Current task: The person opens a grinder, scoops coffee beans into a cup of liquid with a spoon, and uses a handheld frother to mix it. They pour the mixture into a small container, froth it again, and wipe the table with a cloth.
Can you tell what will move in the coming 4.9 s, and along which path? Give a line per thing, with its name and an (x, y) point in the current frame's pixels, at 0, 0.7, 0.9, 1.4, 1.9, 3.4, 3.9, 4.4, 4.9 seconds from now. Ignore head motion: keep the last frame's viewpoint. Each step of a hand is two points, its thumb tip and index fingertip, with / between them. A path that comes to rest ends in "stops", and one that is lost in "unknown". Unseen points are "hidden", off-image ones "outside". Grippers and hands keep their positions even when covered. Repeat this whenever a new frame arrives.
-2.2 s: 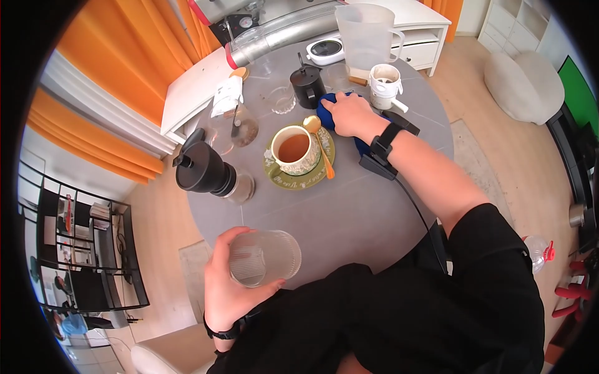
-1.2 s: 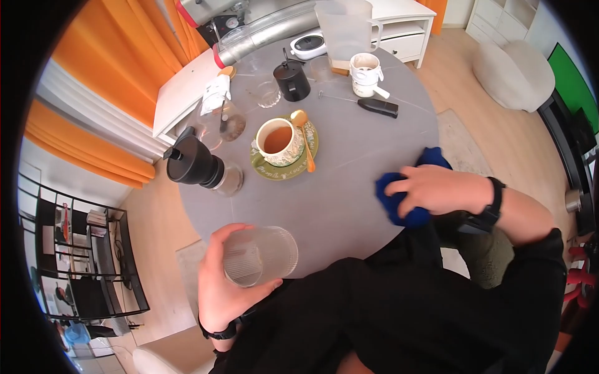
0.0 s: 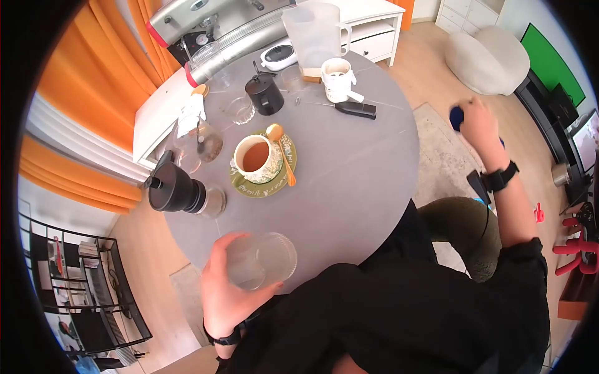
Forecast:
blue cloth: (461, 120) (360, 71) (371, 85) (464, 136) (383, 153) (335, 179) (402, 170) (319, 206) (465, 166)
ribbed clear drinking glass: (261, 261) (306, 225) (319, 222) (305, 244) (303, 244) (291, 267) (266, 276) (261, 289) (267, 259)
left hand: (275, 282)/(242, 235) (322, 248)/(290, 200) (329, 244)/(300, 195) (321, 262)/(291, 215) (318, 265)/(285, 216) (305, 290)/(275, 241) (285, 296)/(245, 251) (279, 310)/(240, 265) (281, 283)/(248, 232)
right hand: (467, 121)/(458, 108) (367, 73)/(348, 68) (380, 96)/(357, 91) (460, 128)/(452, 129) (406, 163)/(377, 142) (355, 188)/(329, 193) (431, 180)/(401, 171) (338, 227)/(307, 230) (472, 172)/(456, 157)

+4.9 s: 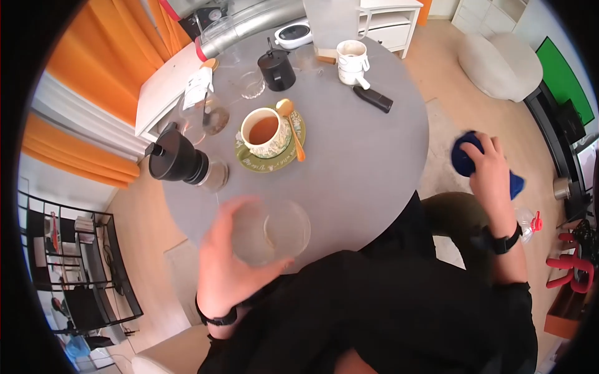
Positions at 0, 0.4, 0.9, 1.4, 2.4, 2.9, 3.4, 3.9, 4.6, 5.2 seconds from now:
blue cloth: (473, 159) (344, 130) (292, 246) (372, 236) (484, 181) (394, 186) (221, 250) (169, 183) (161, 189) (161, 189)
ribbed clear drinking glass: (270, 232) (249, 246) (191, 276) (195, 289) (336, 100) (328, 101) stops
left hand: (282, 258)/(253, 202) (267, 269)/(227, 216) (213, 299)/(161, 253) (217, 307)/(165, 266) (342, 114)/(323, 80) (344, 162)/(337, 134) (203, 252)/(204, 229) (180, 189)/(167, 172) (173, 188)/(176, 179) (234, 160)/(234, 154)
right hand: (479, 166)/(464, 149) (357, 146)/(330, 124) (295, 270)/(273, 271) (383, 257)/(365, 258) (494, 197)/(490, 169) (418, 205)/(392, 165) (253, 250)/(201, 238) (327, 233)/(307, 221) (316, 118)/(306, 120) (295, 146)/(300, 128)

